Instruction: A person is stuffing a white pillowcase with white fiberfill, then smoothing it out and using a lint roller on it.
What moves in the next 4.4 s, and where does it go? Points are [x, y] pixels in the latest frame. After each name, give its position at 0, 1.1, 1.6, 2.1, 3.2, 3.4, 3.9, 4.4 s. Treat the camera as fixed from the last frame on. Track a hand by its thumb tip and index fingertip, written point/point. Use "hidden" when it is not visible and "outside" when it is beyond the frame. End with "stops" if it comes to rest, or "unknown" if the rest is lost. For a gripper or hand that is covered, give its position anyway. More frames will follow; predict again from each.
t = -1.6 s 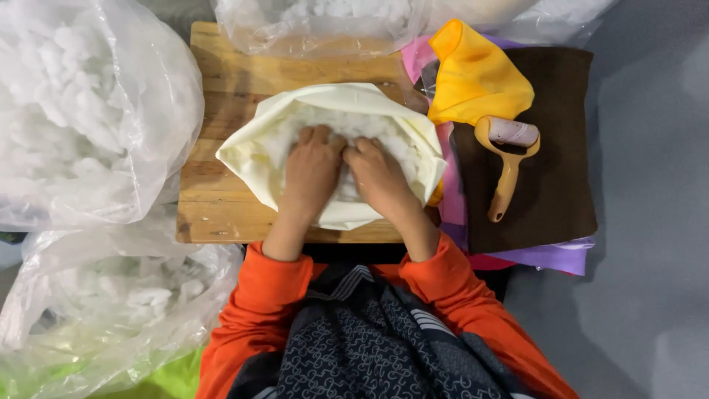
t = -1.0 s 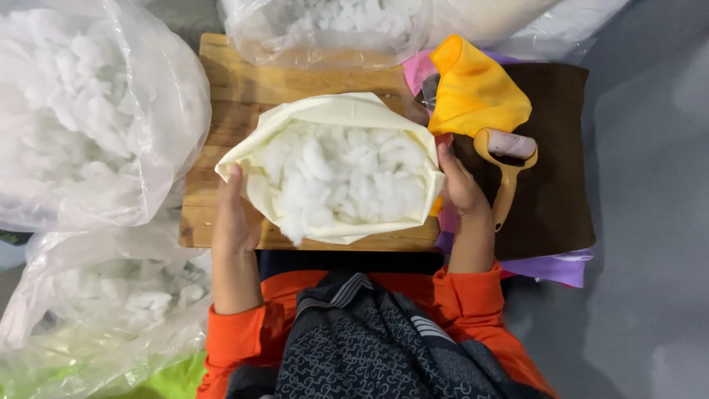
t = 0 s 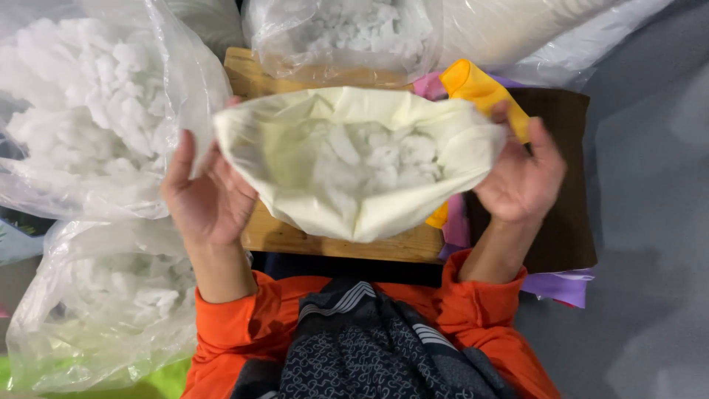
handful of white fiberfill: hidden hidden hidden hidden hidden hidden [92, 118] [31, 116]
left hand: [187, 133]/[235, 104] [329, 154]/[328, 149] [290, 116]/[309, 121] [297, 164]/[297, 160] outside/[3, 105] [61, 142]/[60, 133] [48, 128]/[53, 130] outside
right hand: [539, 125]/[503, 102] [386, 206]/[371, 191] [419, 170]/[430, 142] [389, 197]/[392, 164] [78, 210]/[72, 195] [92, 124]/[53, 71] [123, 137]/[93, 118] [22, 127]/[17, 100]

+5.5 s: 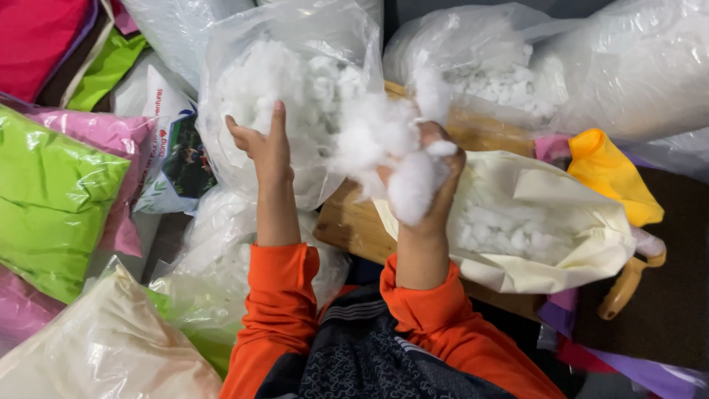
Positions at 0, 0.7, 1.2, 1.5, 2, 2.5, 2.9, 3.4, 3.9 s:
white pillowcase: [521, 224] [521, 224] [521, 224] [521, 224] [521, 224] [501, 219] [505, 215] [515, 228] [537, 258]
handful of white fiberfill: [397, 153] [524, 241] [495, 234] [525, 227] [541, 210] [504, 225] [502, 222] hidden hidden
left hand: [285, 101]/[229, 119] [568, 257]/[584, 228] [512, 240]/[526, 223] [516, 233]/[543, 194] [537, 263]/[562, 173] [465, 211]/[480, 189] [477, 219]/[493, 198] [453, 241]/[443, 212] [404, 191]/[425, 157]
right hand: [367, 165]/[375, 148] [498, 268]/[526, 213] [564, 226]/[580, 239] [523, 236]/[521, 215] [525, 214]/[547, 202] [545, 220]/[541, 214] [522, 211]/[526, 211] [636, 237]/[616, 213] outside

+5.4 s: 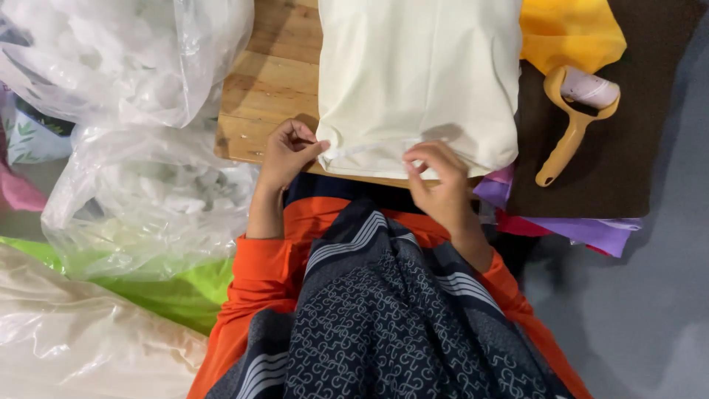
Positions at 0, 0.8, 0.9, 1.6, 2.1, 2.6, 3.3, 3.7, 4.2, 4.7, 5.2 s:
white pillowcase: [419, 78] [416, 80] [416, 81] [416, 76] [418, 74] [425, 73] [399, 74] [403, 68] [397, 67] [395, 70] [394, 63]
left hand: [329, 145]/[312, 139] [334, 154]/[318, 113] [332, 153]/[314, 110] [333, 154]/[329, 109] [334, 172]/[322, 99] [331, 175]/[304, 102] [350, 164]/[311, 97] [357, 161]/[316, 97] [361, 155]/[313, 95] [360, 152]/[315, 94] [345, 152]/[313, 95]
right hand: [408, 163]/[403, 159] [317, 164]/[333, 168] [320, 163]/[330, 167] [326, 158]/[320, 158] [344, 173]/[339, 178] [339, 181]/[340, 197] [348, 175]/[359, 174] [353, 161]/[363, 169] [358, 166]/[360, 164] [356, 164]/[358, 170] [355, 164]/[351, 168]

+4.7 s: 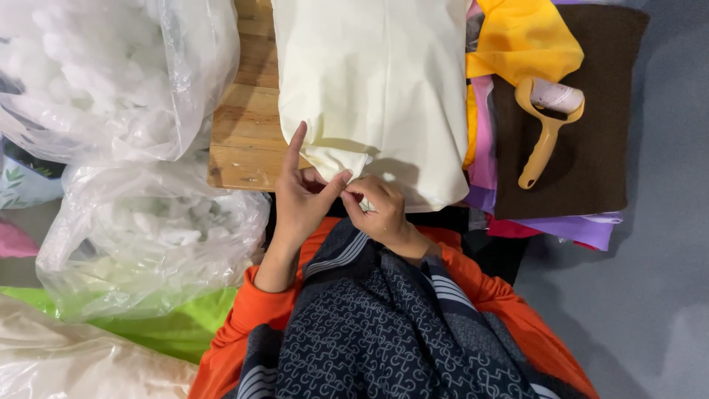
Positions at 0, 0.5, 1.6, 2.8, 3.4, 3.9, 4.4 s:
white pillowcase: [372, 98] [370, 92] [338, 104] [342, 102] [346, 107] [351, 109] [358, 113]
left hand: [346, 176]/[299, 125] [332, 176]/[298, 126] [342, 190]/[280, 130] [363, 196]/[361, 187] [367, 197]/[368, 203] [355, 204]/[360, 219] [392, 251]/[389, 240]
right hand: [344, 186]/[346, 192] [343, 187]/[339, 192] [349, 197]/[356, 199] [362, 216]/[372, 211] [384, 202]/[385, 216] [391, 214]/[403, 239] [408, 236]/[411, 252]

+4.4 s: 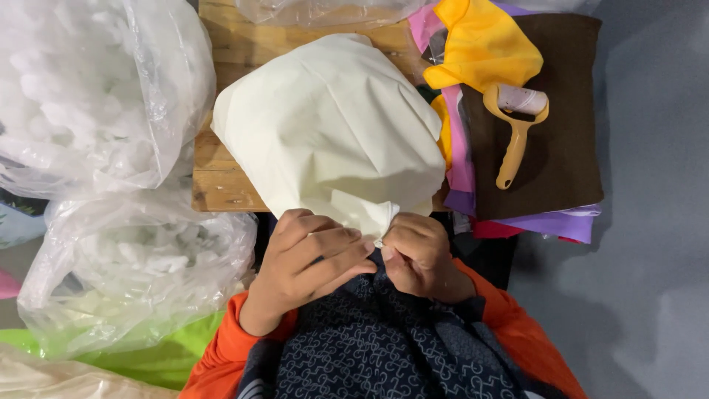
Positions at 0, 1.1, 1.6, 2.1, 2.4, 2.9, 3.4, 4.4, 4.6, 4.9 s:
white pillowcase: [330, 131] [338, 139] [353, 75] [357, 92] [354, 92] [345, 96] [337, 140] [402, 122] outside outside
left hand: [372, 259]/[368, 249] [327, 198]/[333, 143] [287, 147]/[308, 83] [362, 190]/[365, 186] [297, 182]/[300, 161] [276, 172]/[282, 167] [337, 76]/[332, 44] unknown
right hand: [387, 243]/[392, 259] [384, 209]/[396, 227] [387, 149]/[389, 156] [387, 183]/[390, 196] [439, 167]/[440, 177] [469, 168]/[478, 176] [337, 75]/[335, 45] outside outside outside

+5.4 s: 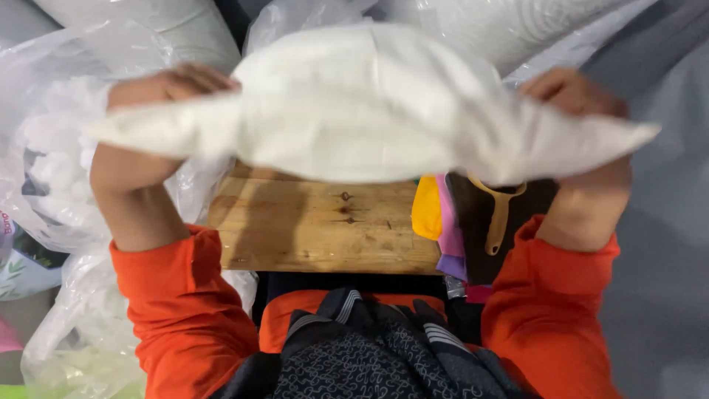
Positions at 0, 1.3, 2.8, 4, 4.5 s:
white pillowcase: [371, 109] [350, 171] [351, 168] [346, 173] [342, 177]
lint roller with orange handle: [500, 203] [500, 203] [500, 203] [316, 163] [296, 145]
left hand: [221, 138]/[216, 107] [346, 144]/[342, 117] [358, 186]/[342, 157] [263, 175]/[253, 159] [264, 176]/[269, 165]
right hand: [540, 130]/[526, 130] [348, 143]/[348, 122] [365, 189]/[366, 162] [322, 177]/[323, 163] [305, 160]/[303, 141]

